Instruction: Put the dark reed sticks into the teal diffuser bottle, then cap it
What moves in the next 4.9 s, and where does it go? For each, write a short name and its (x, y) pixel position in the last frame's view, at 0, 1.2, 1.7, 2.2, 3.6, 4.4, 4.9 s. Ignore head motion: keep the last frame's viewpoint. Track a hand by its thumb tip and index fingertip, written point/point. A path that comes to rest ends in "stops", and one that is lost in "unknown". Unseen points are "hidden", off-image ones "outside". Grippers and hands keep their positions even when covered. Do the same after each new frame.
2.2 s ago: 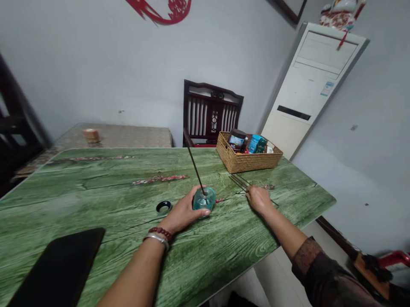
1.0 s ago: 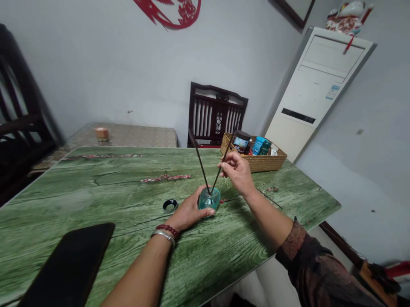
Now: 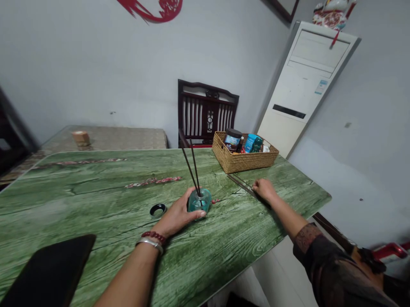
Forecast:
dark reed stick: (247, 187) (212, 166) (197, 171) (195, 166) stops
dark reed stick: hidden hidden hidden (247, 190) (241, 175) (206, 167) (201, 168)
right hand: (254, 188)/(254, 188) (210, 166)/(214, 165) (204, 189)/(204, 186) (255, 185)/(251, 186) (247, 185)/(245, 184) (203, 177)/(205, 175) (215, 183)/(215, 178)

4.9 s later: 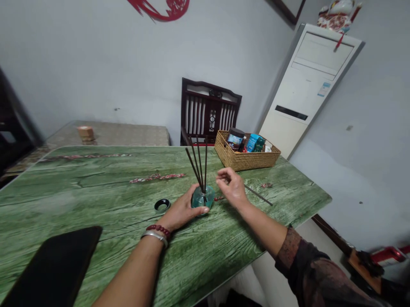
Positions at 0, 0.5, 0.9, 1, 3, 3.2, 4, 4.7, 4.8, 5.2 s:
dark reed stick: hidden (247, 187) (245, 190) (245, 190) (205, 163) (205, 163) (205, 163) (205, 163) (205, 163) hidden
dark reed stick: hidden hidden (247, 186) (247, 186) (247, 186) (247, 187) (247, 157) (211, 164) (211, 165) (200, 162)
right hand: (219, 180)/(218, 175) (254, 193)/(251, 191) (252, 195)/(250, 193) (250, 195)/(249, 194) (247, 180)/(245, 179) (253, 190)/(252, 188) (240, 165)/(242, 164) (208, 186)/(209, 184) (212, 187)/(212, 183) (231, 192)/(229, 193)

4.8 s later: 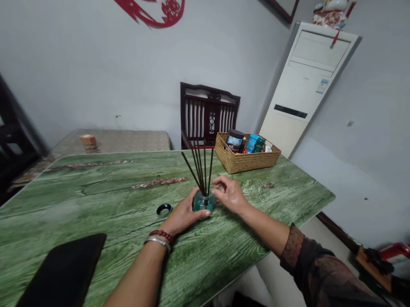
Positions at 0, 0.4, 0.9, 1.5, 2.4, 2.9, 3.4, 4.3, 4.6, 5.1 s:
teal glass diffuser bottle: (204, 202) (204, 202) (209, 198) (209, 190) (202, 162) (202, 162) (202, 162) (196, 164) (199, 176) (212, 213)
dark reed stick: (192, 171) (186, 173) (189, 169) (193, 163) (192, 137) (192, 137) (192, 137) (181, 138) (182, 149) (194, 176)
dark reed stick: (211, 168) (199, 165) (196, 162) (194, 156) hidden hidden hidden hidden hidden hidden
left hand: (211, 212)/(208, 191) (209, 212)/(204, 193) (212, 206)/(204, 192) (213, 195)/(202, 185) (200, 162)/(187, 157) (190, 180)/(176, 151) (185, 204)/(175, 184) (204, 161)/(195, 153) (206, 175)/(197, 167) (221, 212)/(217, 194)
right hand: (213, 190)/(213, 186) (232, 194)/(231, 195) (232, 189)/(232, 193) (232, 189)/(229, 191) (229, 193)/(228, 196) (242, 175)/(236, 158) (236, 194)/(227, 178) (213, 201)/(207, 195) (217, 195)/(214, 190) (199, 197)/(204, 190)

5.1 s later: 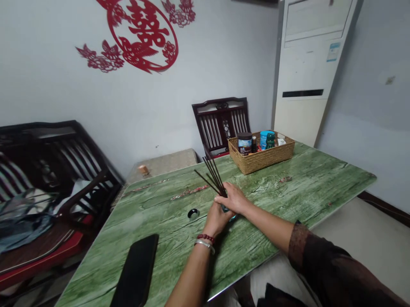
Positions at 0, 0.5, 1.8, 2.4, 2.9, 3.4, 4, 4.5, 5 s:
black and silver ring cap: (193, 213) (193, 212) (225, 198) stops
left hand: (236, 209)/(231, 194) (199, 210)/(195, 200) (230, 202)/(224, 194) (227, 201)/(222, 195) (228, 201)/(221, 197) (230, 203)/(221, 188) (229, 204)/(226, 193) stops
right hand: (215, 199)/(219, 192) (218, 169)/(214, 180) (265, 182)/(267, 177) (225, 219)/(223, 197) (224, 218)/(223, 197) (223, 219)/(223, 198) stops

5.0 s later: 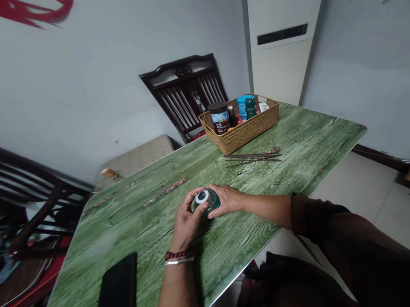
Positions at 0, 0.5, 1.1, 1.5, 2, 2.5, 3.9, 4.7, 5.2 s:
left hand: (207, 202)/(203, 191) (207, 201)/(205, 190) (201, 201)/(197, 189) (210, 202)/(205, 191) (208, 204)/(200, 189) (206, 203)/(201, 188) (196, 233)/(185, 252) (197, 195)/(192, 176) (200, 197)/(199, 182)
right hand: (208, 219)/(204, 194) (208, 218)/(204, 193) (208, 219)/(204, 193) (207, 221)/(205, 193) (209, 221)/(204, 195) (208, 215)/(205, 191) (237, 204)/(254, 207) (204, 213)/(200, 188) (204, 214)/(202, 189)

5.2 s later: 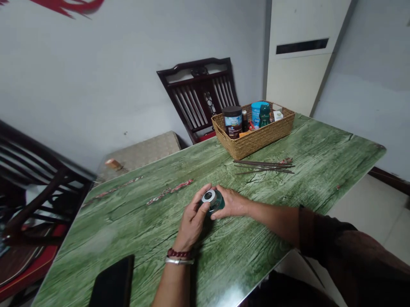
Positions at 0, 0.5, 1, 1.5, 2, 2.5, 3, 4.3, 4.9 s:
black and silver ring cap: (208, 197) (208, 196) (209, 196) (209, 196) (209, 195) (194, 192) (170, 216) (166, 219) (166, 219)
left hand: (211, 202)/(210, 186) (219, 206)/(203, 183) (206, 205)/(198, 184) (214, 207)/(200, 183) (213, 204)/(203, 187) (202, 198)/(188, 189) (179, 215)/(172, 209) (226, 212)/(217, 190) (227, 212)/(219, 189)
right hand: (211, 220)/(210, 192) (210, 220)/(210, 195) (210, 220)/(209, 193) (210, 221)/(209, 194) (210, 221)/(209, 194) (211, 220)/(210, 194) (212, 220)/(210, 193) (259, 173)/(258, 170) (253, 160)/(251, 159)

